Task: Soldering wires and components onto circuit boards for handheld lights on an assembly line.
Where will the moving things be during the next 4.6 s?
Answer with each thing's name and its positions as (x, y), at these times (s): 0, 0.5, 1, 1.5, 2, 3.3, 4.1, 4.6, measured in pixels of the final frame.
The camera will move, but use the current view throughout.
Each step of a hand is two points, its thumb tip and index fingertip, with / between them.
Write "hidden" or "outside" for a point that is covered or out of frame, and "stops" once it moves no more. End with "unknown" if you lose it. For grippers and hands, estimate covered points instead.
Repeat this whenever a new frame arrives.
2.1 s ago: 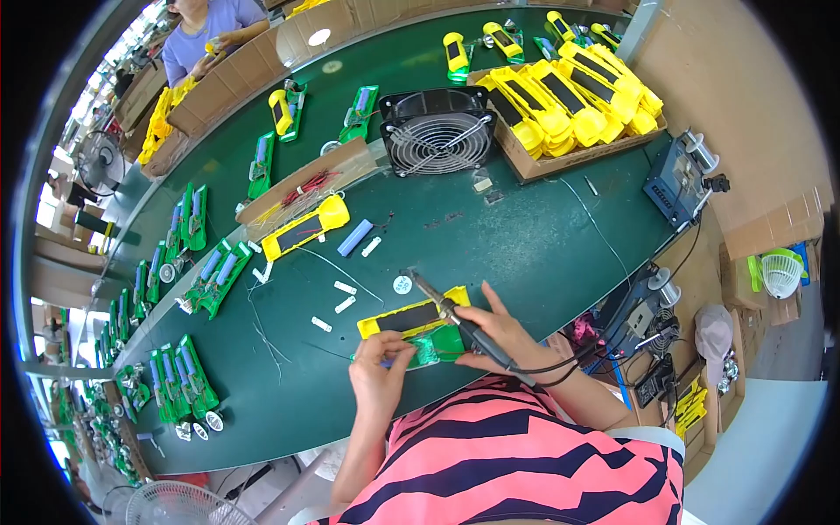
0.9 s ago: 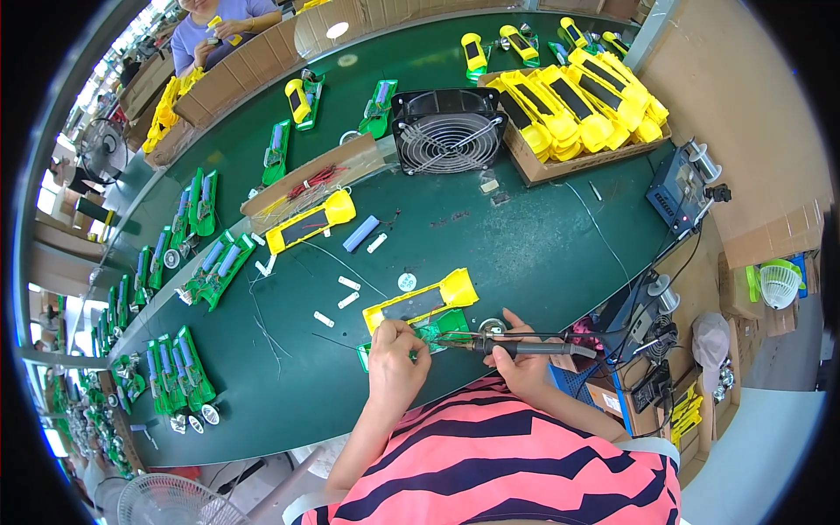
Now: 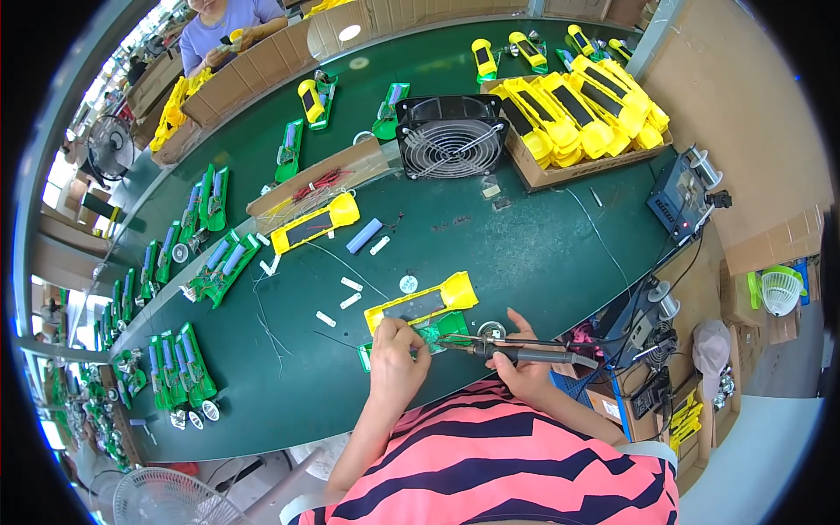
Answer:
soldering iron: (514, 352) (510, 349) (521, 352) (514, 352) (510, 352) (576, 315) (643, 198) (649, 146)
yellow solar panel cover: (420, 306) (420, 306) (420, 306) (420, 306) (420, 306) (402, 320) (258, 115) (285, 121)
green housing with circuit board: (425, 339) (425, 339) (425, 339) (425, 339) (425, 339) (415, 347) (273, 113) (299, 125)
green housing with circuit board: (218, 197) (218, 197) (218, 197) (218, 197) (218, 197) (218, 197) (218, 197) (251, 250)
left hand: (419, 350)/(415, 345) (420, 350)/(416, 346) (375, 359)/(360, 374) (418, 366)/(425, 353) (418, 364)/(427, 352) (362, 339)/(359, 324) (270, 147)/(248, 144) (260, 170)/(241, 165)
right hand: (493, 358)/(493, 346) (490, 353)/(491, 342) (504, 357)/(508, 343) (498, 355)/(498, 343) (494, 355)/(495, 346) (560, 314)/(565, 298) (635, 198)/(644, 182) (644, 146)/(652, 124)

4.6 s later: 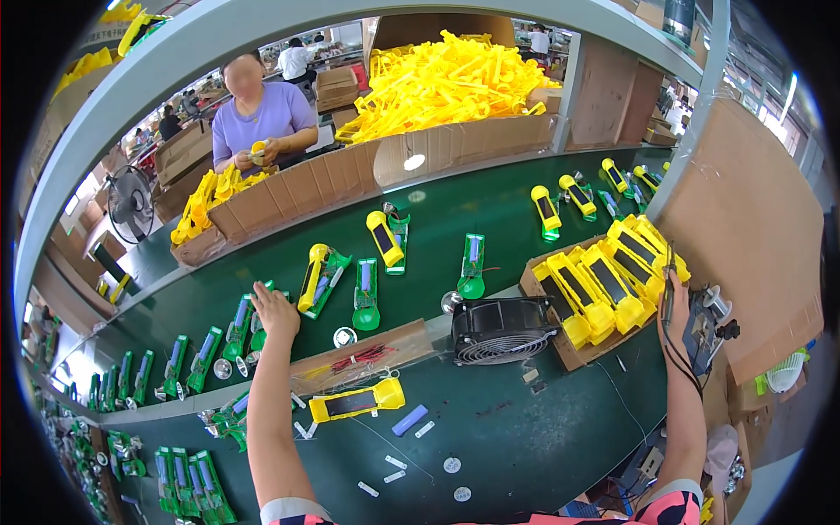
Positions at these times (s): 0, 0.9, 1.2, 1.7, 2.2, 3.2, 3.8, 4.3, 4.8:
soldering iron: (668, 295) (561, 453) (548, 468) (528, 478) (540, 493) (517, 487) (544, 495) (545, 490) (551, 488)
yellow solar panel cover: hidden (501, 453) (500, 448) (493, 448) (489, 498) (474, 497) (482, 498) (489, 497) (494, 499)
green housing with circuit board: (294, 389) (383, 505) outside stops
left hand: (291, 305)/(271, 294) (345, 496)/(336, 481) (418, 520)/(407, 511) (507, 516)/(516, 502) (451, 506)/(449, 503) (437, 503)/(442, 501) (437, 503)/(441, 501) (434, 504)/(440, 502) (443, 503)/(449, 499)
right hand: (663, 295)/(672, 273) (550, 454)/(555, 438) (537, 472)/(547, 458) (523, 482)/(524, 465) (526, 501)/(531, 481) (505, 494)/(503, 487) (528, 502)/(530, 487) (533, 511)/(532, 489) (538, 509)/(534, 488)

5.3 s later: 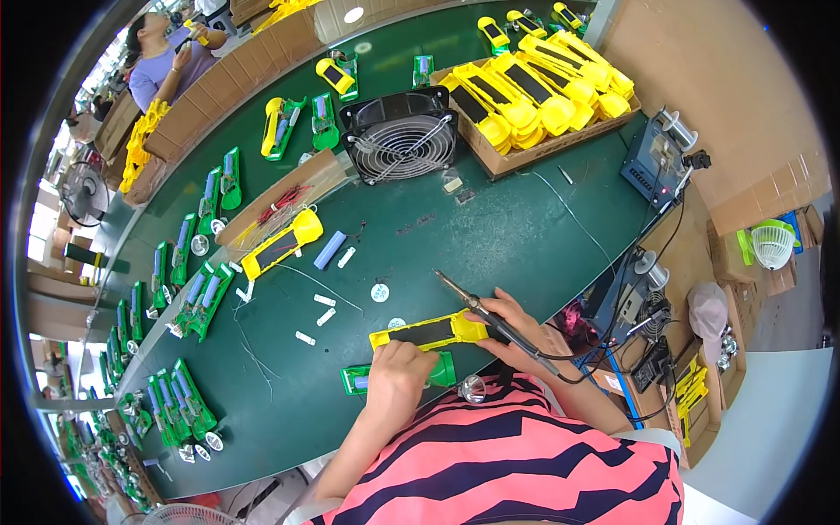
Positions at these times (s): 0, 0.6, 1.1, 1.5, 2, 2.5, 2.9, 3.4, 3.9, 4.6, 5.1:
soldering iron: (493, 320) (498, 308) (491, 312) (515, 326) (472, 343) (505, 333) (524, 345) (526, 345) (540, 344) stops
yellow solar panel cover: (428, 333) (412, 337) (412, 337) (412, 337) (421, 329) (426, 313) stops
green housing with circuit board: (398, 374) (398, 374) (398, 374) (398, 374) (431, 361) (431, 347) (438, 344) stops
left hand: (425, 371)/(430, 363) (415, 343)/(417, 340) (417, 343)/(419, 342) (420, 342)/(420, 340) (407, 352)/(396, 347) (435, 358)/(433, 354) (436, 359)/(432, 356) (439, 356)/(436, 354) (441, 353)/(434, 342) (442, 371)/(446, 355) (447, 375)/(452, 353)
right hand: (480, 345)/(471, 311) (492, 318)/(488, 306) (482, 320)/(477, 310) (492, 338)/(491, 318) (466, 376)/(461, 324) (486, 349)/(483, 321) (508, 348)/(511, 339) (509, 350)/(510, 339) (521, 348)/(523, 336) stops

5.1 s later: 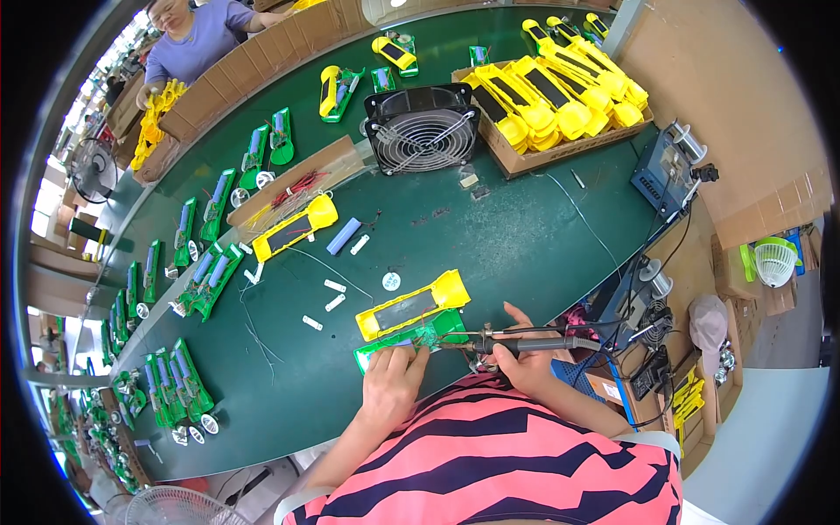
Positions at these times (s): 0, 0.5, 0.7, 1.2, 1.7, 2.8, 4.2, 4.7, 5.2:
soldering iron: (507, 344) (511, 341) (519, 338) (527, 335) (534, 332) (581, 276) (602, 115) (511, 270) (488, 295)
yellow solar panel cover: (411, 307) (411, 307) (411, 307) (419, 304) (425, 299) (201, 226) (258, 100) stops
green housing with circuit board: (412, 339) (412, 339) (412, 339) (420, 340) (422, 335) (197, 259) (262, 111) stops
yellow solar panel cover: hidden hidden hidden hidden hidden hidden hidden (455, 278) (434, 319)
green housing with circuit board: (253, 156) (253, 156) (253, 156) (253, 156) (253, 156) (253, 156) (318, 288) (398, 352) (408, 345)
left hand: (417, 370)/(423, 349) (418, 366)/(427, 352) (420, 368)/(427, 349) (414, 364)/(382, 325) (419, 361)/(389, 316) (184, 225)/(182, 209) (366, 304)/(382, 268) (450, 343)/(431, 297) (390, 324)/(392, 323)
right hand: (494, 347)/(494, 338) (497, 346)/(499, 333) (506, 340)/(510, 327) (514, 339)/(515, 322) (518, 336)/(519, 320) (570, 276)/(573, 263) (599, 115)/(600, 89) (505, 264)/(493, 254) (477, 304)/(476, 278)

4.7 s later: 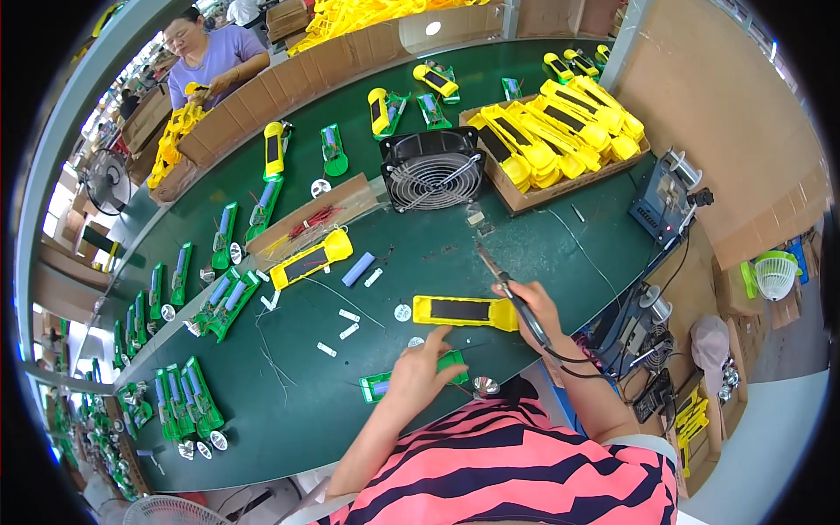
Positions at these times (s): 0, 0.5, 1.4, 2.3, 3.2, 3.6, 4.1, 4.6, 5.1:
soldering iron: (517, 303) (495, 327) (476, 335) (500, 341) (480, 342) (502, 324) (495, 330) (513, 338) (461, 358)
yellow solar panel cover: (465, 311) (445, 350) (437, 350) (442, 351) (417, 351) stops
left hand: (460, 371)/(443, 329) (404, 354)/(407, 352) (395, 359)/(401, 356) (394, 360)/(397, 359) (432, 363)/(435, 357) (422, 358)/(425, 356) (422, 356)/(424, 354) unknown
right hand: (511, 298)/(500, 289) (485, 336)/(484, 312) (465, 343)/(463, 335) (488, 365)/(486, 331) (466, 360)/(466, 325) (495, 333)/(492, 323) (486, 337)/(483, 328) (497, 350)/(493, 339) (450, 396)/(452, 340)

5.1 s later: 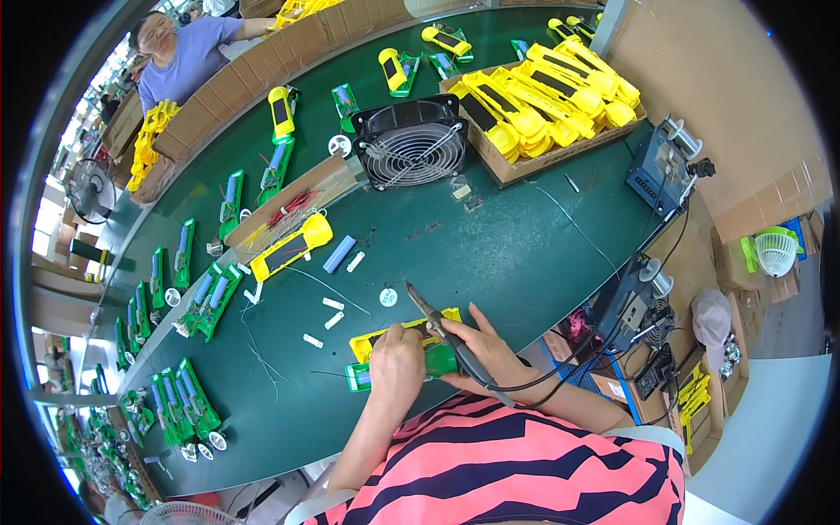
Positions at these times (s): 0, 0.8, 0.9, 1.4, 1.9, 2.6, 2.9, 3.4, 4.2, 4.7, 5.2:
soldering iron: (454, 341) (483, 336) (500, 351) (501, 351) (505, 350) (510, 354) (506, 354) (509, 352) (517, 344) (552, 319) (606, 244)
yellow solar panel cover: (406, 335) (406, 314) (406, 314) (406, 314) (406, 314) (406, 314) (406, 314) (406, 314) (406, 314) (405, 311) (404, 327)
green housing with circuit board: (404, 366) (415, 350) (412, 351) (412, 351) (412, 351) (412, 351) (412, 351) (412, 351) (412, 351) (413, 353) (428, 336)
left hand: (416, 341)/(416, 340) (417, 363)/(416, 359) (414, 364)/(412, 360) (414, 363)/(411, 360) (413, 360)/(411, 358) (370, 372)/(360, 380) (401, 379)/(406, 364) (418, 377)/(424, 361) (420, 376)/(425, 361) (358, 331)/(355, 313) (393, 365)/(366, 355)
right hand: (445, 381)/(443, 323) (467, 355)/(464, 320) (479, 358)/(478, 342) (487, 355)/(487, 346) (489, 352)/(488, 344) (493, 358)/(494, 346) (489, 358)/(490, 348) (494, 354)/(496, 346) (502, 345)/(499, 337) (534, 321)/(535, 306) (593, 243)/(597, 226)

